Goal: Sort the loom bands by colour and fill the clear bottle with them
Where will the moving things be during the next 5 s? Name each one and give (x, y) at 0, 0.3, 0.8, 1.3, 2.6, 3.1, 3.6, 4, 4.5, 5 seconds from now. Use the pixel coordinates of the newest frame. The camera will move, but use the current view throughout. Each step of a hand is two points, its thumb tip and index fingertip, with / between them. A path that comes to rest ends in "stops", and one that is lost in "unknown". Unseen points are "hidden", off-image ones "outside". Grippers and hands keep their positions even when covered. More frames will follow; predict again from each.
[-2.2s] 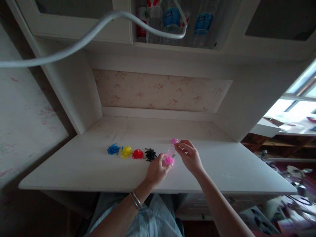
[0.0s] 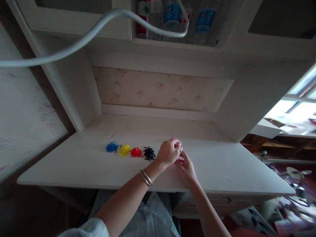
clear bottle with pink base: (180, 153) (179, 153) (174, 153) (144, 142) (106, 153) stops
left hand: (181, 143)/(182, 144) (176, 144)/(179, 140) (174, 160)/(172, 151) (147, 148)/(147, 143) (101, 160)/(102, 153) stops
right hand: (175, 159)/(175, 151) (175, 159)/(175, 151) (174, 163)/(171, 150) (149, 153)/(149, 140) (114, 144)/(117, 144) (117, 143)/(119, 144) (120, 141)/(121, 141) stops

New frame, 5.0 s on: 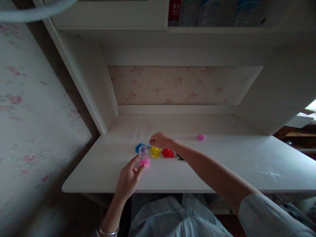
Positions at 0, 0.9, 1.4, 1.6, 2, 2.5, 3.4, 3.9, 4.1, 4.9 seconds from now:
clear bottle with pink base: (144, 157) (144, 157) (145, 156) (145, 157) (145, 157) (146, 156) (153, 158) stops
blue loom band: hidden (149, 141) (151, 144) (150, 145) (147, 140) (146, 148) hidden hidden hidden hidden
left hand: (143, 165)/(140, 157) (144, 165)/(140, 157) (144, 165)/(141, 157) (144, 165)/(141, 157) (144, 165)/(141, 157) (145, 165)/(141, 157) (139, 152)/(139, 150) (137, 150)/(138, 154) (138, 149)/(139, 151) (153, 145)/(155, 145)
right hand: (152, 142)/(150, 143) (152, 139)/(151, 142) (154, 141)/(151, 144) (154, 142)/(151, 145) (151, 139)/(148, 140) (150, 146)/(146, 148) (153, 161)/(151, 149) (154, 165)/(149, 145) (158, 166)/(153, 142) (157, 139)/(153, 137)

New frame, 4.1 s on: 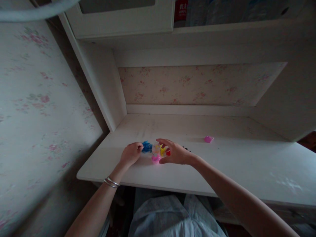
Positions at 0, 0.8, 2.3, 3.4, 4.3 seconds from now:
left hand: (143, 146)/(144, 148) (156, 143)/(158, 144) (142, 149)/(144, 150) (140, 147)/(141, 148) (151, 139)/(151, 140)
right hand: (161, 163)/(157, 140) (161, 138)/(157, 136) (158, 136)/(157, 137) (156, 142)/(155, 142) (162, 144)/(160, 145)

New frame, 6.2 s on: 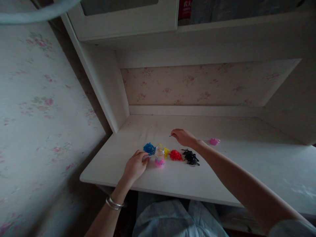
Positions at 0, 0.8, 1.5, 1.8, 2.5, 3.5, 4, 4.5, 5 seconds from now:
blue loom band: (170, 136) (159, 147) hidden hidden hidden hidden hidden hidden hidden
left hand: (148, 158)/(150, 155) (146, 159)/(149, 160) (157, 144)/(157, 145) (161, 147)/(162, 147) (141, 155)/(143, 157) (148, 155)/(149, 155) (148, 154)/(150, 155) (146, 147)/(148, 149) (156, 145)/(158, 147)
right hand: (174, 135)/(171, 137) (164, 145)/(161, 146) (166, 139)/(165, 140) (158, 141)/(156, 142) (152, 148)/(150, 147) (159, 138)/(158, 139) (162, 146)/(160, 147) (163, 142)/(163, 145) (169, 141)/(169, 145)

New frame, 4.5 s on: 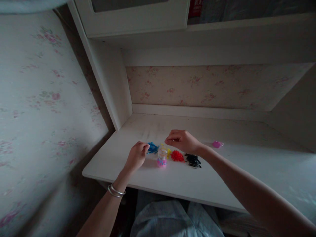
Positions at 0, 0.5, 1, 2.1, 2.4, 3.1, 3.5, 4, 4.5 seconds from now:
blue loom band: hidden hidden hidden hidden (152, 140) (163, 141) (164, 146) hidden hidden
left hand: (148, 145)/(150, 148) (159, 145)/(160, 146) (161, 144)/(164, 144) (144, 158)/(146, 159) (145, 157)/(147, 155) (146, 155)/(147, 156) (146, 156)/(147, 156) (146, 154)/(147, 155) (160, 146)/(161, 148)
right hand: (167, 142)/(166, 145) (172, 141)/(172, 145) (166, 143)/(164, 145) (155, 146)/(152, 146) (157, 139)/(155, 139) (167, 142)/(165, 142) (168, 146)/(165, 147) (169, 143)/(166, 145) (175, 148)/(173, 150)

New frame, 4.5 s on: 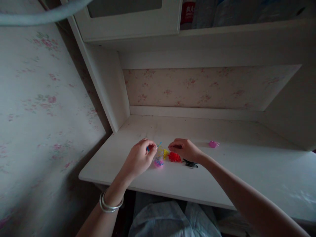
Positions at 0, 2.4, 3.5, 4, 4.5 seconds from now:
left hand: (156, 146)/(157, 148) (145, 162)/(146, 164) (153, 153)/(154, 150) (151, 150)/(153, 151) (154, 142)/(154, 142)

